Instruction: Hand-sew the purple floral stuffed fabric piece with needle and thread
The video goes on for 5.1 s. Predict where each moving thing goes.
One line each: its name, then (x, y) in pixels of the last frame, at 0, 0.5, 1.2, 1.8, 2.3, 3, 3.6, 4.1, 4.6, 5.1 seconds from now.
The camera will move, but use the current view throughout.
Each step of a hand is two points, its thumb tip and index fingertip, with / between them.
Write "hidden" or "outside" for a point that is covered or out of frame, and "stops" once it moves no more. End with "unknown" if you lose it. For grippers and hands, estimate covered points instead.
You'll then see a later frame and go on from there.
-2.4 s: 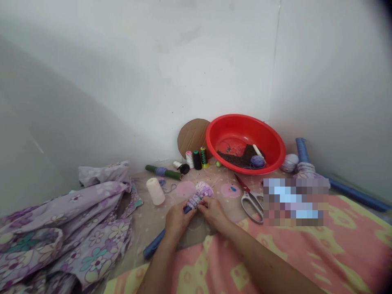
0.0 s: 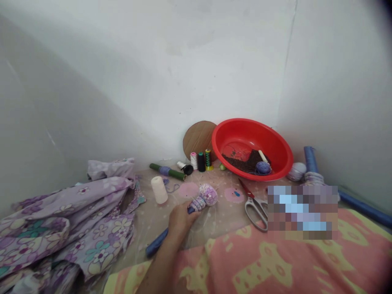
sewing needle with white thread: hidden hidden hidden (232, 167) (203, 194) (220, 176) (232, 163) (250, 168) (201, 195) (201, 200)

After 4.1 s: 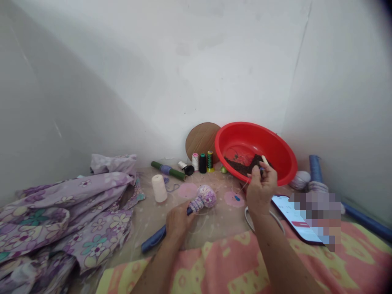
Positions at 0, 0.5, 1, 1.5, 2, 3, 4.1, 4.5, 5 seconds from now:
sewing needle with white thread: (252, 173) (201, 196) (201, 202) (199, 205) stops
right hand: (257, 169)/(260, 164) (204, 197)/(201, 201) (202, 204)/(199, 205) (203, 209)/(197, 204) (204, 210)/(196, 205) (205, 212)/(195, 208) (201, 209)/(196, 210) stops

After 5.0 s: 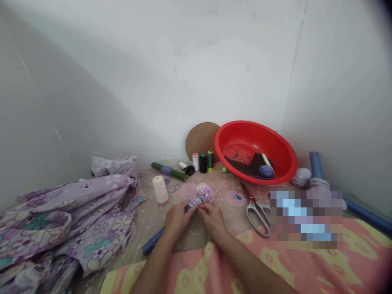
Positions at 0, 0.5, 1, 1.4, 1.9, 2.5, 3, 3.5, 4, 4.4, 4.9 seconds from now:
sewing needle with white thread: (199, 207) (199, 206) hidden hidden hidden hidden hidden (211, 186) (242, 175) (203, 197) (237, 177)
left hand: (194, 207)/(190, 203) (194, 208)/(191, 202) (196, 211)/(194, 205) (195, 214)/(196, 205) (199, 205)/(193, 206) (199, 211)/(193, 209) (197, 213)/(196, 205) (205, 212)/(197, 211) (205, 211)/(196, 208) stops
right hand: (201, 210)/(197, 211) (201, 208)/(198, 209) (202, 210)/(198, 204) (202, 213)/(197, 198) (210, 204)/(206, 201) (202, 202)/(201, 202) (199, 205)/(197, 203) (213, 183)/(210, 187) (244, 176)/(241, 176) (207, 204)/(204, 202) (239, 180)/(237, 175)

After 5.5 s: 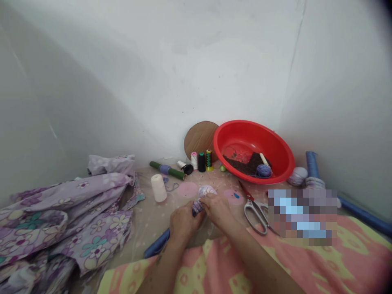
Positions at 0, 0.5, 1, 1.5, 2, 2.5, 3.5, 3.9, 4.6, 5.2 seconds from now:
sewing needle with white thread: (200, 199) (205, 194) (217, 186) (221, 184) (201, 201) (197, 204) (196, 204) (197, 203) (198, 205) hidden
left hand: (203, 211)/(195, 207) (204, 211)/(195, 205) (203, 211)/(195, 204) (202, 210)/(194, 204) (197, 207)/(190, 202) (191, 206)/(187, 201) (190, 205)/(188, 200) (190, 205)/(188, 200) (191, 205)/(189, 202) (193, 208)/(190, 202)
right hand: (205, 203)/(201, 205) (208, 196)/(204, 197) (220, 189)/(216, 188) (224, 188)/(221, 183) (203, 203)/(199, 206) (201, 207)/(196, 205) (202, 209)/(194, 205) (202, 207)/(196, 204) (201, 208)/(198, 209) (200, 207)/(198, 205)

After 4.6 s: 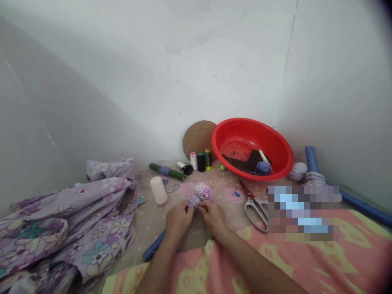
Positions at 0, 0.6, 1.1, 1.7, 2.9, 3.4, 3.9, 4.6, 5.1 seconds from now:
sewing needle with white thread: (199, 205) hidden hidden hidden hidden hidden hidden hidden (232, 174)
right hand: (201, 208)/(199, 210) (201, 207)/(198, 206) (203, 207)/(199, 194) (205, 217)/(200, 220) (198, 204)/(197, 203) (195, 204)/(193, 204) (196, 204)/(194, 202) (194, 196)/(192, 198) (237, 174)/(234, 175)

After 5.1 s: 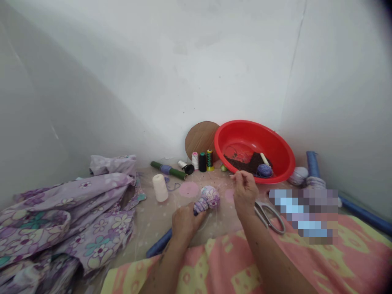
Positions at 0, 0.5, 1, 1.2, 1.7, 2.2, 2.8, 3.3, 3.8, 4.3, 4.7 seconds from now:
blue stick with purple floral stuffed fabric head: (195, 212) (194, 211) (194, 211) (194, 211) (194, 211) (194, 211) (194, 211) (193, 211) (190, 210) (189, 208) (188, 207)
sewing needle with white thread: (235, 175) (204, 194) (214, 186) (232, 179) (203, 198) (211, 188) (220, 185) (227, 184) (214, 194) (201, 203) (199, 204)
left hand: (205, 210)/(195, 209) (204, 210)/(195, 208) (204, 209)/(195, 208) (204, 210)/(195, 208) (204, 209)/(194, 208) (205, 211)/(195, 208) (204, 211)/(196, 208) (204, 211)/(195, 206) (199, 210)/(191, 203) (197, 207)/(189, 205) (197, 208)/(190, 206)
right hand: (240, 174)/(237, 176) (208, 199)/(203, 193) (216, 187)/(214, 191) (234, 182)/(232, 178) (207, 202)/(203, 200) (213, 191)/(211, 196) (222, 185)/(221, 191) (229, 183)/(229, 186) unknown

